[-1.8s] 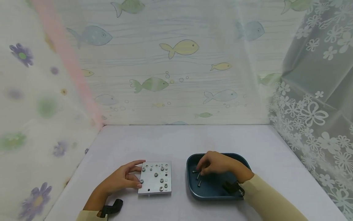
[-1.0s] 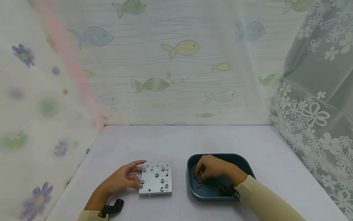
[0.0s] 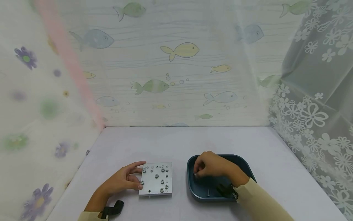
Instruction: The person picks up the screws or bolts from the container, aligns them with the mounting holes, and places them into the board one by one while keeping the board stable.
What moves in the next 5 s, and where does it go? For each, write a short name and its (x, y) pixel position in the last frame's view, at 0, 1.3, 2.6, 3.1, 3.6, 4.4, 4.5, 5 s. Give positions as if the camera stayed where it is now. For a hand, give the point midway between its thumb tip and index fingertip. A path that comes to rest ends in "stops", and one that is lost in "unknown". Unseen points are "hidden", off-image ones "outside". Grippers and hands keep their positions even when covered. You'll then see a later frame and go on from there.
small silver screw: (196, 176) (173, 171) (150, 185) (147, 188) (148, 188) (149, 190) stops
right hand: (194, 175) (172, 171) (149, 185) (146, 187) (146, 188) (148, 191) stops

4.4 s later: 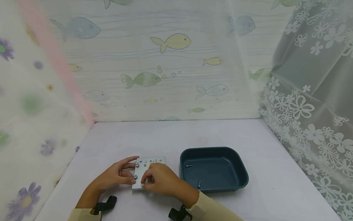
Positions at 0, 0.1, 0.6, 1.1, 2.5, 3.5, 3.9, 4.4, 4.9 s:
small silver screw: (199, 185) (199, 185) (199, 185) (199, 185) (199, 185) (196, 182) (195, 179) (193, 176) (191, 167)
right hand: (141, 186) (141, 186) (141, 186) (144, 183) (196, 181) (193, 184) (194, 180) (192, 175) (190, 167)

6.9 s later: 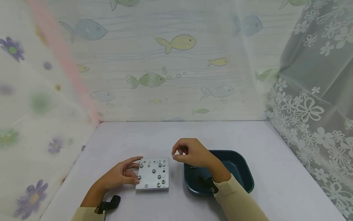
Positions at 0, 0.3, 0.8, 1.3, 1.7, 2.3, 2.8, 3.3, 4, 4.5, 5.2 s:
small silver screw: (173, 156) (170, 158) (165, 163) (163, 167) (162, 168) (163, 168) (164, 169) stops
right hand: (172, 156) (169, 157) (162, 162) (161, 166) (159, 168) (161, 168) (163, 169) (163, 170) (162, 170) (168, 162) (182, 159)

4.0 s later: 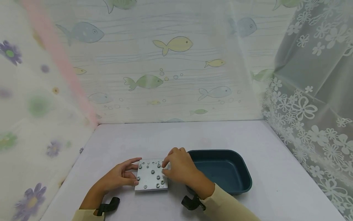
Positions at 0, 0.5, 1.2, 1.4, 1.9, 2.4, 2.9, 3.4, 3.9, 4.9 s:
small silver screw: (191, 167) (191, 167) (191, 167) (191, 167) (191, 167) (190, 167) (190, 168) (191, 169) (189, 166) (185, 157)
right hand: (161, 170) (166, 162) (180, 159) (183, 161) (188, 166) (188, 168) (188, 169) (188, 170) (188, 167) (184, 157)

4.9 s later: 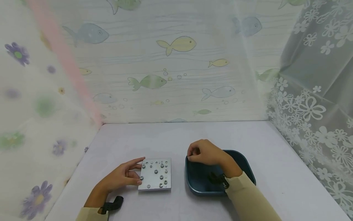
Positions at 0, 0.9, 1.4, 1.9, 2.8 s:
small silver screw: (188, 157) (175, 155) (167, 156) (165, 160) (167, 161)
right hand: (187, 158) (174, 155) (166, 156) (163, 159) (166, 160)

